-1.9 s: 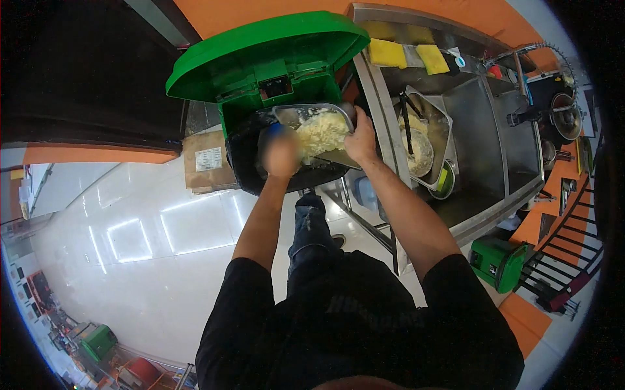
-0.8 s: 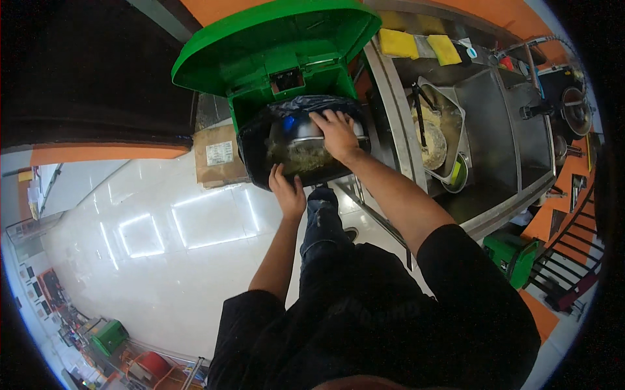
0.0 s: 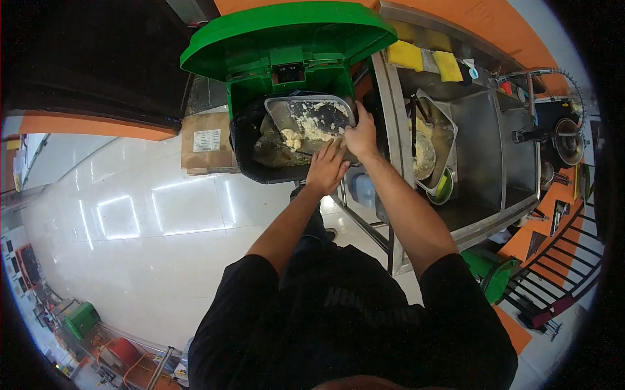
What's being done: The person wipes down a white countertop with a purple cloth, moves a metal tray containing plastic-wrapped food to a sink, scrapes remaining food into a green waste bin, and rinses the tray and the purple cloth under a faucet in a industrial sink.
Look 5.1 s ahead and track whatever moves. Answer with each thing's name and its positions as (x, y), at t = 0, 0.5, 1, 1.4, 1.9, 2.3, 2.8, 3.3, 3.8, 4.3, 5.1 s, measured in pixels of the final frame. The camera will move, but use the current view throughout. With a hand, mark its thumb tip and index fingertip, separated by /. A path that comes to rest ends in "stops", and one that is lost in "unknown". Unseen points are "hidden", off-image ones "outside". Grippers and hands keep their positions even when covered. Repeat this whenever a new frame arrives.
shallow metal tray: (310, 124) (320, 128) (311, 148) (317, 130) (363, 118) (443, 188) (496, 248) (509, 224) (525, 205) (500, 152) (463, 132)
left hand: (346, 163)/(344, 145) (338, 162)/(326, 142) (323, 162)/(313, 146) (286, 184)/(285, 178) (275, 218)/(274, 213) (263, 234)/(262, 230) (268, 204)/(267, 199) (286, 197)/(282, 190) (289, 259)/(284, 255) (325, 294)/(314, 291) (370, 317)/(361, 317)
right hand: (349, 127)/(358, 100) (353, 131)/(362, 103) (331, 155)/(318, 131) (351, 141)/(345, 116) (404, 155)/(417, 134) (451, 248)/(451, 228) (476, 277)/(474, 264) (497, 255)/(497, 250) (520, 220)/(517, 217) (508, 170)/(507, 169) (470, 155)/(465, 155)

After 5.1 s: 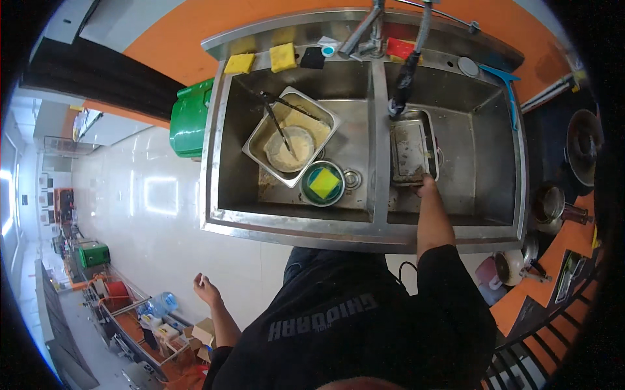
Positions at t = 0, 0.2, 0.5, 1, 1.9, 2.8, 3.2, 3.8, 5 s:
shallow metal tray: (412, 148) (402, 158) (400, 151) stops
round clear plastic bowl: (290, 148) (290, 148) (290, 148) (289, 159) (340, 157) (408, 142) (389, 141) stops
chrome faucet spout: (359, 33) (359, 33) (359, 33) (359, 33) (359, 33) (359, 33) (359, 33) (359, 33) (361, 54)
chrome faucet lever: hidden hidden hidden hidden hidden hidden (327, 80) (355, 80) (338, 56)
left hand: (202, 280)/(198, 277) (197, 257)/(192, 252) (206, 186)/(200, 176) (221, 174)/(210, 159) (237, 200)/(225, 189) (277, 225)/(268, 213) stops
right hand: (416, 175)/(412, 176) (423, 172)/(424, 175) (349, 152)/(351, 142) (310, 155)/(315, 148) (360, 150)/(365, 135) (419, 148)/(425, 148) (396, 156)/(398, 156) (356, 72)/(352, 59) (373, 57)/(359, 65)

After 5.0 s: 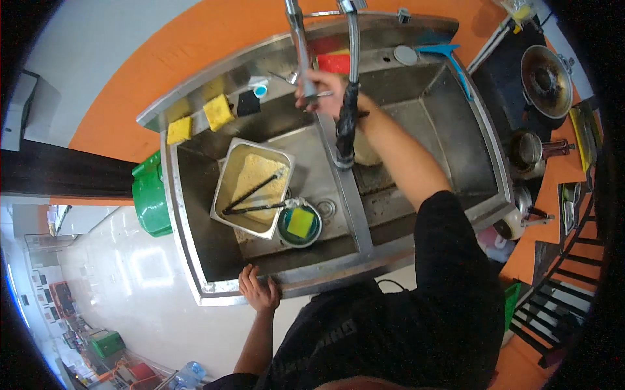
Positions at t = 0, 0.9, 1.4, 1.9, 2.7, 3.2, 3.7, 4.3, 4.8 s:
round clear plastic bowl: (365, 148) (361, 141) (357, 133) (368, 135) stops
black tongs: (256, 199) (256, 199) (256, 199) (256, 199) (256, 199) (256, 199) (253, 199) (263, 207) (462, 182)
chrome faucet spout: (305, 66) (319, 57) (319, 57) (319, 57) (336, 53) (340, 48) stops
left hand: (271, 278)/(259, 267) (271, 279)/(256, 269) (270, 280)/(257, 270) (271, 278)/(257, 268) (271, 276)/(254, 267) (269, 276)/(255, 267) (236, 282)/(227, 271) (226, 272)/(219, 260) (243, 219)/(248, 219)
right hand: (319, 68)/(306, 81) (357, 159)/(360, 153) (347, 150)/(356, 147) (371, 86)/(377, 76) (372, 65)/(375, 51) (272, 206)/(272, 198) (269, 211)/(259, 195) (275, 221)/(278, 211) (446, 199)/(451, 191)

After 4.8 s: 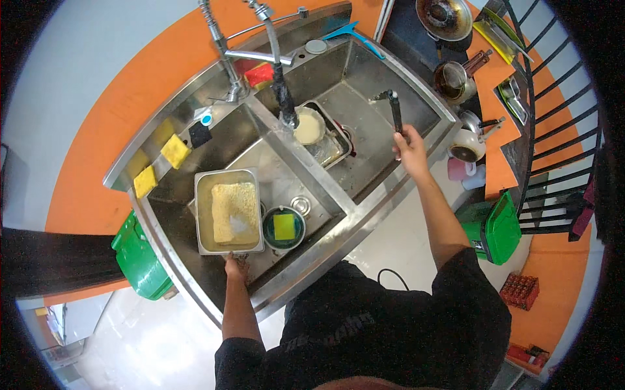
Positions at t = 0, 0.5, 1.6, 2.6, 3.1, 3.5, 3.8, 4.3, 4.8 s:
black tongs: (394, 115) (374, 134) (360, 163) stops
deep metal pan: (228, 212) (230, 209) (167, 305) outside (133, 349) (105, 321) (103, 292) (106, 272) (123, 280)
left hand: (228, 252)/(233, 252) (228, 248)/(230, 249) (170, 350)/(166, 345) outside (145, 375)/(141, 371) (121, 352)/(119, 348) (119, 324)/(119, 329) (114, 301)/(114, 305) (126, 297)/(127, 297)
right hand: (390, 136)/(391, 128) (367, 139)/(368, 130) (223, 226)/(222, 203) (201, 267)/(199, 249) (168, 255)/(166, 238) stops

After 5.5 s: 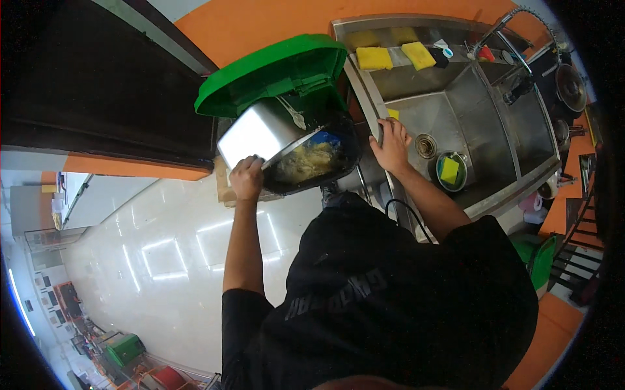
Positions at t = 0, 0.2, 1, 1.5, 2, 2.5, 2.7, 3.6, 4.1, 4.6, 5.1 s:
deep metal pan: (269, 136) (260, 136) (243, 151) (250, 243) (268, 278) (405, 144) (440, 115) (420, 119) (422, 120) (445, 111) (445, 111)
spring hose sprayer with black nozzle: (519, 90) (519, 90) (519, 90) (519, 90) (519, 90) (519, 90) (519, 90) (519, 90) (519, 90) (504, 83) (495, 77)
left hand: (257, 164)/(261, 164) (254, 168)/(256, 169) (221, 188)/(223, 196) (229, 301)/(231, 298) (248, 353)/(233, 343) (389, 232)/(374, 214) (424, 174)/(414, 157) (403, 136)/(403, 131) (403, 133)/(399, 127) (446, 115)/(440, 107) (550, 80)/(544, 57)

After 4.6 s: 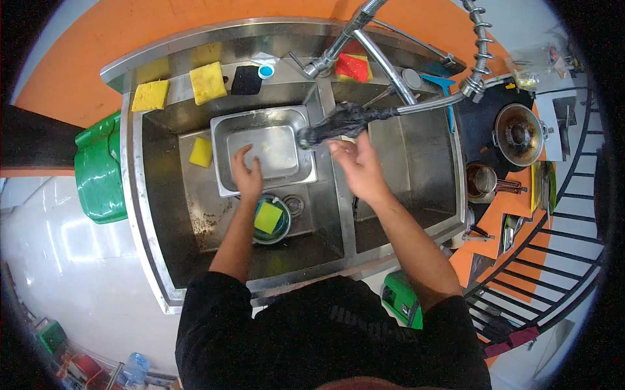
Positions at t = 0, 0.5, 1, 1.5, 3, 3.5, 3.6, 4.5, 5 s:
purple cloth: (363, 166) (363, 166) (363, 166) (363, 166) (363, 166) (363, 166) (363, 166) (399, 157) (429, 158)
spring hose sprayer with black nozzle: (337, 125) (313, 115) (299, 110) (294, 114) (269, 100) (309, 117) stops
left hand: (254, 159)/(247, 148) (425, 137)/(427, 78) (319, 45)/(325, 36) (270, 112)/(279, 111) (277, 112)/(282, 122) (318, 163)/(307, 148) (340, 176)/(323, 158) (349, 180)/(339, 165) (347, 182)/(338, 165)
right hand: (333, 147)/(341, 125) (306, 137)/(312, 124) (299, 165)/(305, 136) (370, 199)/(380, 184) (405, 234)/(412, 224) (386, 202)/(388, 194) (373, 194)/(375, 184) (411, 148)/(407, 147) (453, 151)/(447, 142)

